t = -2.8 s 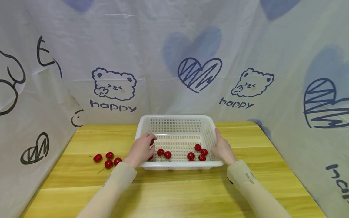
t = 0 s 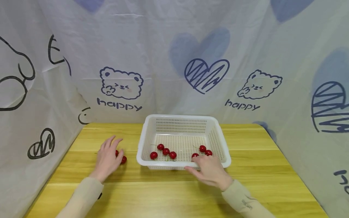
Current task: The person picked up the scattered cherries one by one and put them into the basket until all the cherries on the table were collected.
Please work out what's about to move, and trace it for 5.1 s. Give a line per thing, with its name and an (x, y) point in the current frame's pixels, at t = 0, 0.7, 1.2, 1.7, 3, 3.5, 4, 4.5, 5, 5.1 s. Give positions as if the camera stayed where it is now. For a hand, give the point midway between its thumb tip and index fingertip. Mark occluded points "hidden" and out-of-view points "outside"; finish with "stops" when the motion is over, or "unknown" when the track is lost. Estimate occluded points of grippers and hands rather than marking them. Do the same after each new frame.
red cherry: hidden hidden hidden hidden hidden (105, 162) (114, 154) (129, 142) (146, 140) (149, 140)
left hand: (124, 143) (124, 153) (122, 155) (117, 150) (111, 161) (112, 161) (120, 151) (136, 139) (153, 136) (156, 136)

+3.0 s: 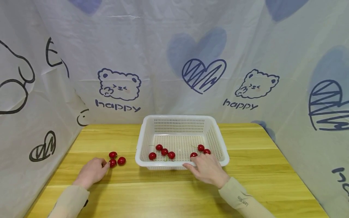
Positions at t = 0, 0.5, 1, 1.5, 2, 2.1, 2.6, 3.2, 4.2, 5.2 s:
red cherry: hidden (104, 163) (112, 155) (127, 144) (144, 141) (148, 141) (159, 145) (162, 148) (161, 158) (161, 158)
left hand: (110, 162) (111, 162) (119, 152) (134, 140) (151, 136) (154, 137) (164, 141) (165, 145) (158, 142) (131, 142)

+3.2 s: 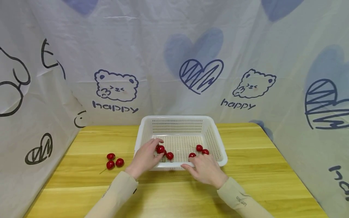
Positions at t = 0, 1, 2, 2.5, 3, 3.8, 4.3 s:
red cherry: (160, 149) (160, 159) stops
left hand: (163, 146) (156, 143) (129, 143) (120, 148) (122, 154) (126, 160) (128, 162)

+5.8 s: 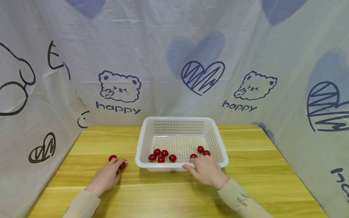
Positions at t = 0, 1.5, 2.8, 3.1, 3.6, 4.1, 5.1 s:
red cherry: (118, 171) (127, 151) (155, 146) (158, 147) (164, 149) (169, 149) (185, 143)
left hand: (125, 163) (133, 149) (159, 143) (161, 144) (168, 145) (172, 145) (169, 140)

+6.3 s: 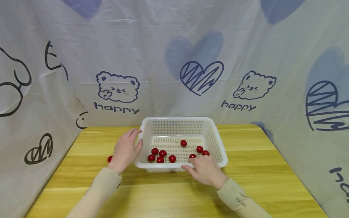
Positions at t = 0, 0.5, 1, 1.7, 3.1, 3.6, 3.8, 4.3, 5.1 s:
red cherry: (110, 159) hidden hidden hidden (116, 167) (115, 167) (114, 166) (113, 162) (120, 152)
left hand: (143, 134) (132, 135) (127, 141) (128, 152) (121, 165) (120, 164) (119, 164) (118, 162) (126, 149)

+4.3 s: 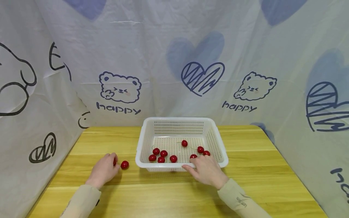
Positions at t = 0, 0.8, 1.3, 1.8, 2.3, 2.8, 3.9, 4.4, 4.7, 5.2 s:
red cherry: (115, 161) (121, 151) (128, 144) (139, 140) (150, 142) (157, 146) (161, 153) stops
left hand: (120, 161) (127, 149) (134, 140) (145, 137) (154, 140) (161, 143) (166, 147) (159, 146) (151, 145) (141, 143)

